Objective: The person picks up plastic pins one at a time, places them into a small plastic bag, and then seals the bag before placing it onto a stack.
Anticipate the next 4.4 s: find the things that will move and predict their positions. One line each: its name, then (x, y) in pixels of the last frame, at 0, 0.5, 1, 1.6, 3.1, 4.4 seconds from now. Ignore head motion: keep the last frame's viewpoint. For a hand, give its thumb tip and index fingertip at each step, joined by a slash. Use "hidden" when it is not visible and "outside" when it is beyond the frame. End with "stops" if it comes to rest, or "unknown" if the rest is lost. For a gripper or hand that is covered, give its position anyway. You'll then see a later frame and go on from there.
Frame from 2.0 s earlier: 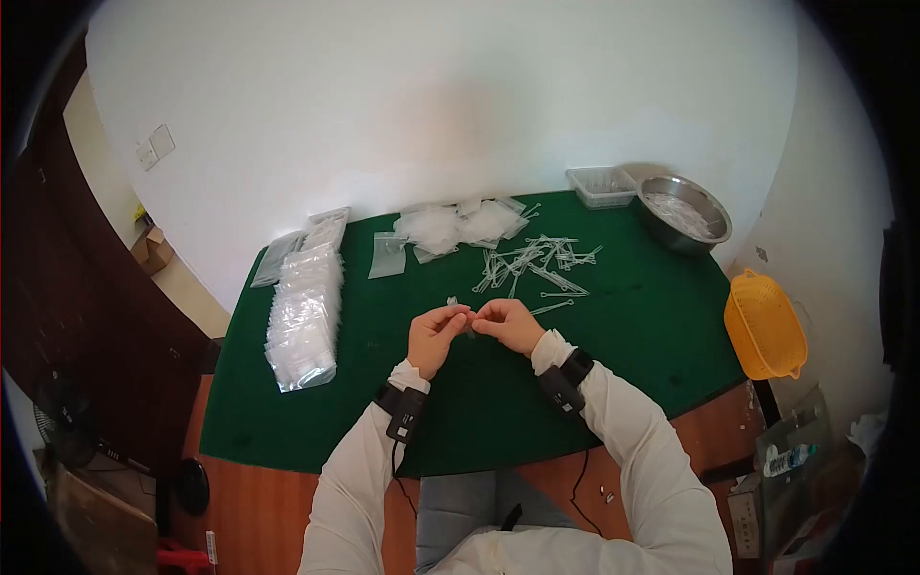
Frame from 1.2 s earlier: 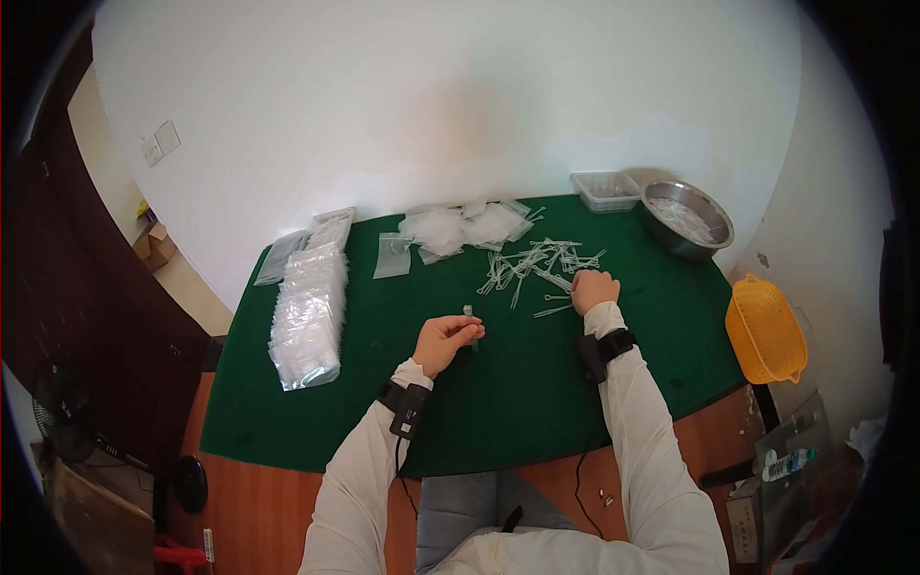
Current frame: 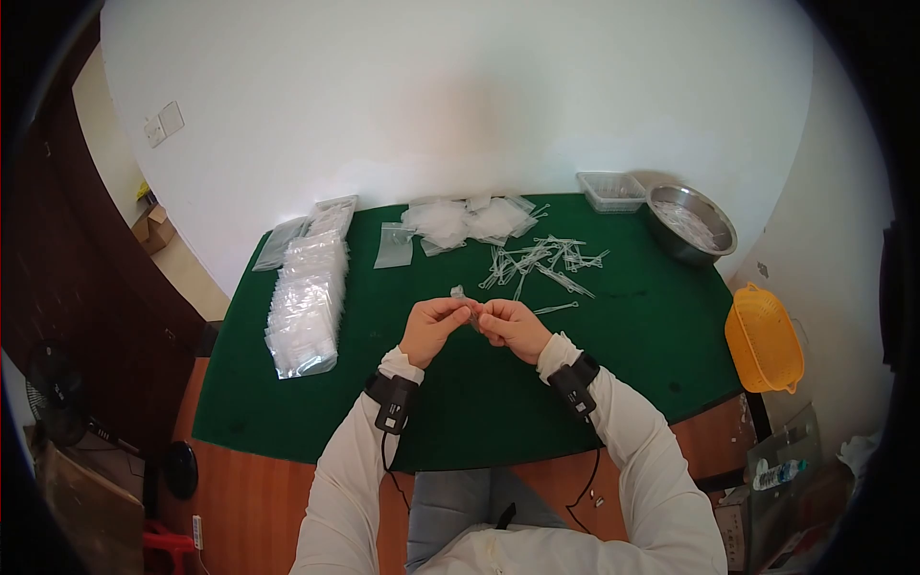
bunch of clear plastic pins: (466, 306) (468, 309) (460, 312) (463, 312) (468, 307) (478, 321)
clear plastic pin: (556, 308) (556, 308) (546, 308) (514, 291) (481, 313) hidden
left hand: (465, 310)/(475, 307) (468, 310)/(475, 304) (462, 310)/(466, 305) (465, 312)/(470, 306) (470, 310)/(478, 304) (481, 325)/(485, 315)
right hand: (482, 317)/(484, 324) (490, 314)/(489, 318) (540, 314)/(544, 308) (514, 296)/(516, 291) (489, 312)/(488, 315) (523, 300)/(526, 294)

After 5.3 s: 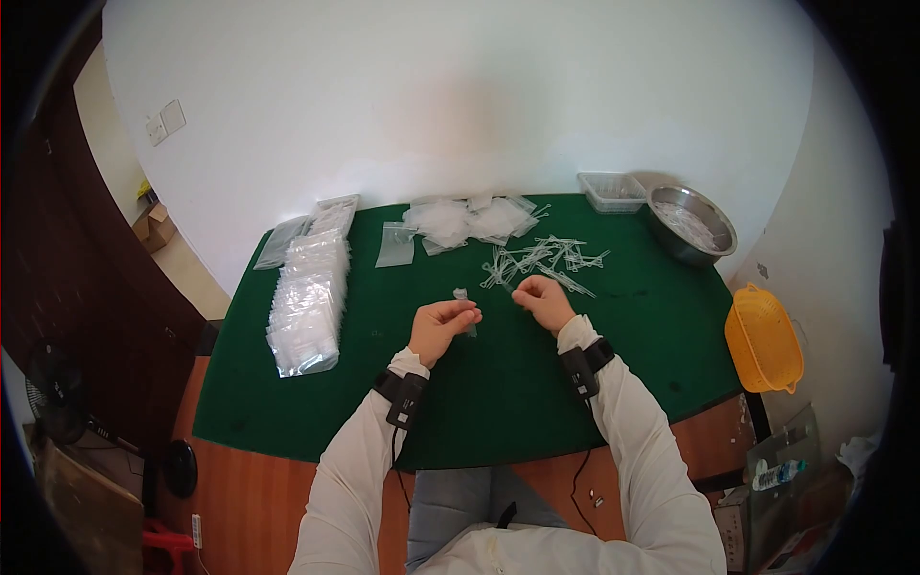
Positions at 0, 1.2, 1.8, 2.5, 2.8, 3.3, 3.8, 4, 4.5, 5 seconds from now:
clear plastic pin: (512, 292) (474, 310) hidden hidden hidden hidden hidden hidden hidden hidden
clear plastic pin: (578, 286) (578, 286) (566, 284) (506, 291) (482, 308) (479, 311) (475, 312) hidden hidden hidden
left hand: (469, 314)/(473, 306) (471, 313)/(474, 307) (483, 331)/(487, 322) (465, 306)/(471, 304) (459, 303)/(470, 303) (466, 306)/(473, 300) (472, 313)/(475, 301) (471, 312)/(475, 302) (475, 325)/(478, 316) (468, 315)/(469, 307)
right hand: (516, 294)/(521, 295) (491, 314)/(496, 317) (565, 288)/(571, 286) (509, 296)/(512, 298) (491, 309)/(489, 314) (486, 311)/(487, 319) (482, 316)/(484, 326) (479, 319)/(483, 327) (507, 250)/(508, 245) (495, 242)/(489, 240)

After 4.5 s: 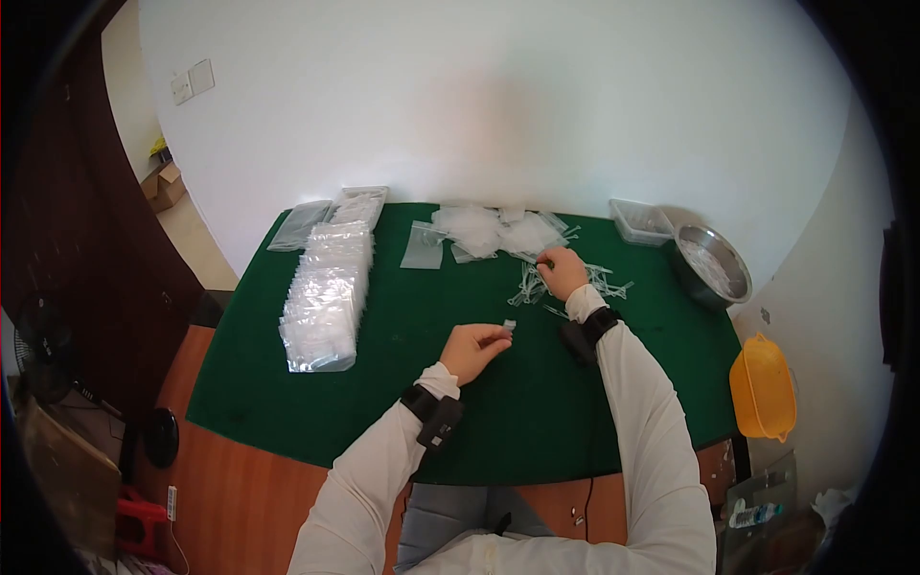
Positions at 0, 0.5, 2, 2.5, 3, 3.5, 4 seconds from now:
bunch of clear plastic pins: (507, 333) (496, 323) (472, 309) (484, 316) (493, 318) (506, 329) (506, 361)
small clear zip bag: hidden (527, 244) (520, 345) (519, 343) (516, 338) (524, 341) (525, 369)
left hand: (504, 344)/(507, 336) (499, 333)/(500, 325) (475, 307)/(479, 300) (487, 314)/(491, 309) (494, 319)/(499, 313) (507, 332)/(515, 333) (510, 348)/(512, 349)
right hand: (540, 270)/(541, 264) (527, 260)/(521, 256) (508, 369)/(516, 322) (502, 366)/(516, 311) (502, 353)/(523, 307) (505, 353)/(524, 307) (519, 325)/(510, 311)

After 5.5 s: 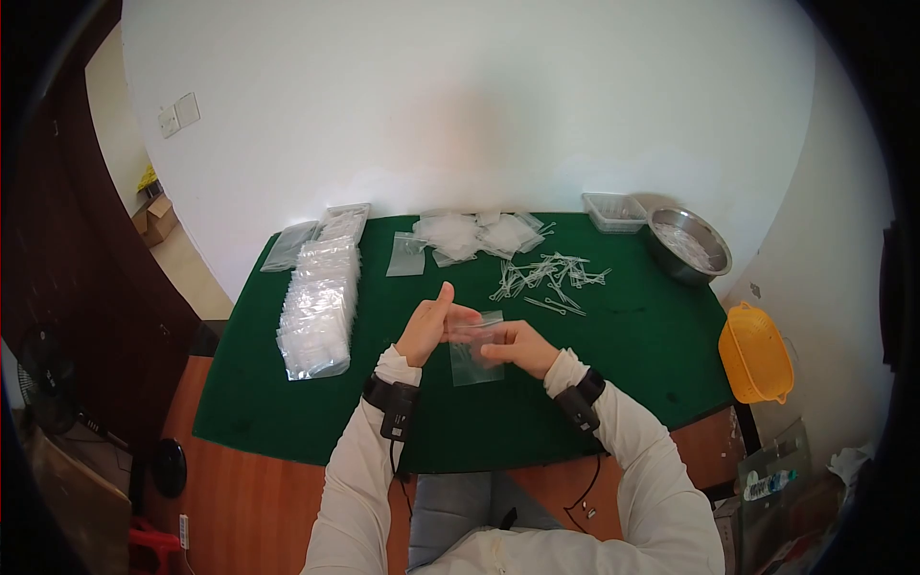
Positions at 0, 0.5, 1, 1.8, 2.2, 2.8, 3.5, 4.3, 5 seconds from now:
bunch of clear plastic pins: (476, 341) (497, 340) (492, 348) (503, 365) (503, 369) (500, 360) (501, 372) (501, 368) (510, 360)
small clear zip bag: (477, 349) (496, 328) (493, 333) (503, 354) (502, 362) (500, 352) (500, 363) (500, 361) (509, 353)
left hand: (445, 284)/(475, 318) (481, 323)/(483, 322) (487, 326)/(488, 327) (503, 341)/(505, 341) (495, 328)/(495, 326) (480, 324)/(482, 321) (487, 330)/(486, 326) (489, 332)/(488, 330) (471, 319)/(471, 317)
right hand: (483, 349)/(476, 345) (498, 331)/(492, 333) (495, 338)/(491, 339) (509, 320)/(507, 323) (502, 330)/(501, 328) (514, 321)/(512, 319) (507, 329)/(507, 326) (510, 330)/(508, 327) (515, 324)/(515, 322)

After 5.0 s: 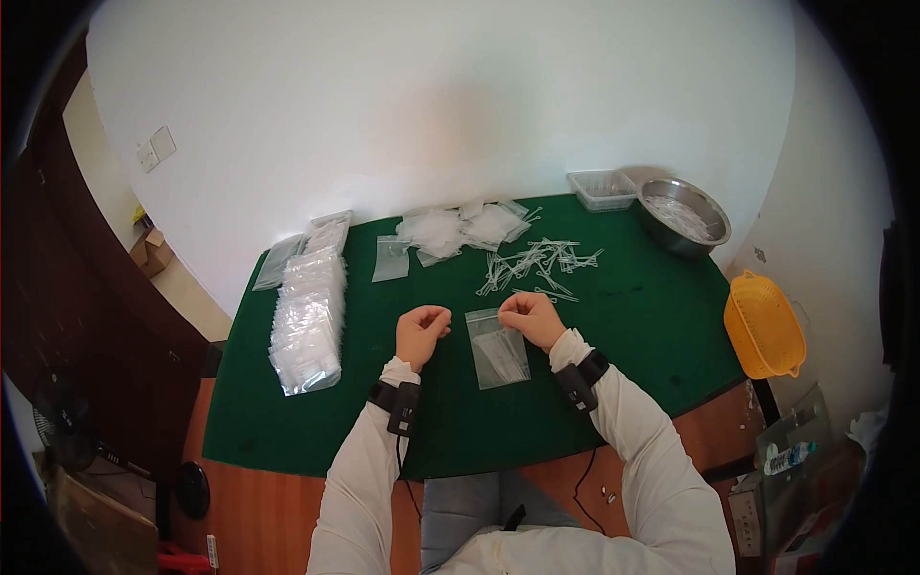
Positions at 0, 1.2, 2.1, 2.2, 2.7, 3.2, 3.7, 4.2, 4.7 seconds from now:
bunch of clear plastic pins: (499, 356) (503, 352) (497, 364) (499, 362) (500, 356) (503, 368) (493, 353) (482, 329) (400, 358)
small clear zip bag: (497, 349) (502, 345) (498, 358) (499, 356) (499, 349) (503, 362) (492, 346) (479, 324) (397, 355)
left hand: (455, 318)/(455, 316) (462, 321)/(462, 321) (475, 333)/(476, 331) (475, 329)/(476, 329) (468, 324)/(470, 325) (478, 332)/(479, 332) (467, 326)/(469, 328) (448, 315)/(449, 316) (364, 367)/(367, 368)
right hand: (500, 319)/(500, 317) (500, 317)/(501, 315) (490, 329)/(488, 322) (492, 327)/(491, 321) (506, 314)/(506, 310) (490, 332)/(490, 326) (511, 305)/(511, 299) (495, 329)/(495, 324) (419, 351)/(421, 343)

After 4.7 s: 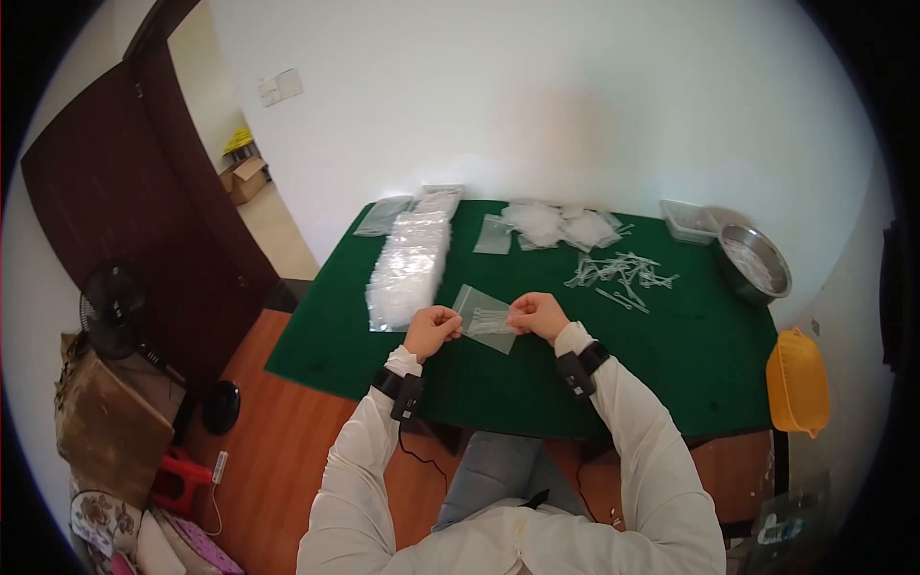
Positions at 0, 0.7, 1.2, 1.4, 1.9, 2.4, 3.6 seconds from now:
bunch of clear plastic pins: (490, 321) (402, 314) hidden hidden hidden hidden hidden
small clear zip bag: (486, 319) (401, 315) stops
pile of empty clear zip bags: (561, 227) (561, 227) (561, 227) (561, 227) (561, 227) (555, 225) (533, 241)
left hand: (457, 320)/(458, 322) (376, 326)/(366, 316) (406, 307)/(396, 290) (490, 306)/(488, 298) (561, 315)/(562, 310) stops
right hand: (509, 318)/(511, 312) (454, 308)/(459, 295) (612, 258)/(617, 255) (642, 266)/(647, 259) (651, 257)/(658, 249) (595, 239)/(605, 224) (596, 247)/(593, 240)

